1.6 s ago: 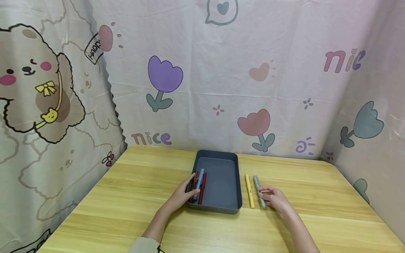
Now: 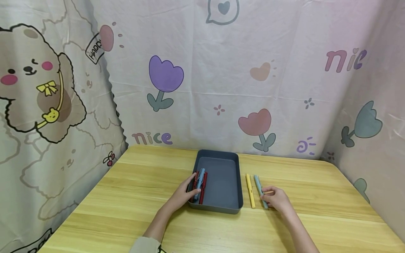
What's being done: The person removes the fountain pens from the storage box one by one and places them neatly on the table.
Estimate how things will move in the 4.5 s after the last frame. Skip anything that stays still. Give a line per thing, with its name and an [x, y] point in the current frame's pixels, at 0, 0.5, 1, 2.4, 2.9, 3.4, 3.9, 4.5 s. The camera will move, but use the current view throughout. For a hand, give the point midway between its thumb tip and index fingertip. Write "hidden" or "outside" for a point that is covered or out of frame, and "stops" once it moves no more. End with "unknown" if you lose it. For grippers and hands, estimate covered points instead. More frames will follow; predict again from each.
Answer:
right hand: [259, 197] [259, 197] [258, 197] [251, 188] [225, 184] [204, 189] [195, 194] [196, 195]

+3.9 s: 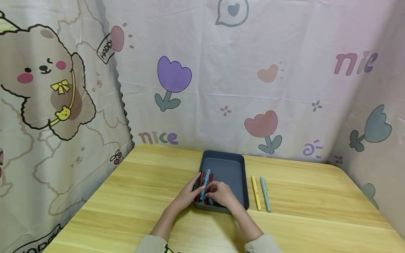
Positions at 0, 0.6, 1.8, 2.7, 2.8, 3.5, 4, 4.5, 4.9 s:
dark red fountain pen: [209, 188] [209, 188] [213, 188] [215, 188] [215, 188] [218, 187] [220, 184] [226, 184] [234, 182]
right hand: [202, 194] [202, 196] [207, 197] [208, 195] [208, 195] [212, 192] [214, 190] [222, 188] [231, 188]

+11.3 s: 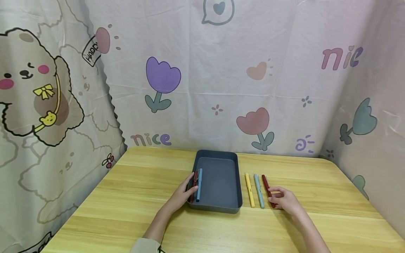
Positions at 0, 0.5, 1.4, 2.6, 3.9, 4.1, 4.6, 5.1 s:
right hand: [267, 197] [267, 198] [266, 199] [268, 198] [240, 190] [230, 188] [206, 191] [194, 193]

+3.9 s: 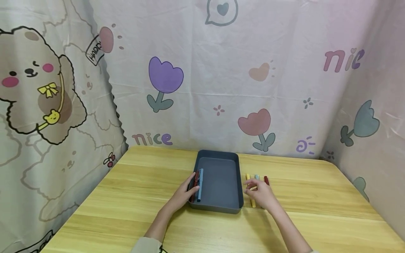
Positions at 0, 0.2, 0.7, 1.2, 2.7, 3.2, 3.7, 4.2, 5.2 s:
light blue fountain pen: [201, 185] [201, 185] [201, 185] [201, 185] [203, 184] [203, 184] [204, 183] [205, 181] [218, 177]
right hand: [241, 190] [231, 188] [208, 190] [196, 193] [197, 194] [198, 190] [199, 189] [200, 187] [214, 185]

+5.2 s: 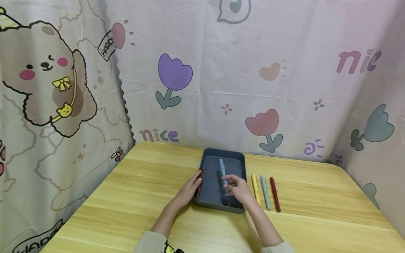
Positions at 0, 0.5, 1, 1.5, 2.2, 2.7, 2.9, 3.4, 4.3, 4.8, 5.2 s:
light blue fountain pen: [224, 176] [237, 177] [250, 178] [261, 180] [275, 185] [280, 186] [282, 187] [286, 189] [286, 195] stops
right hand: [220, 183] [233, 184] [246, 186] [258, 187] [273, 192] [278, 194] [281, 195] [285, 197] [285, 201] stops

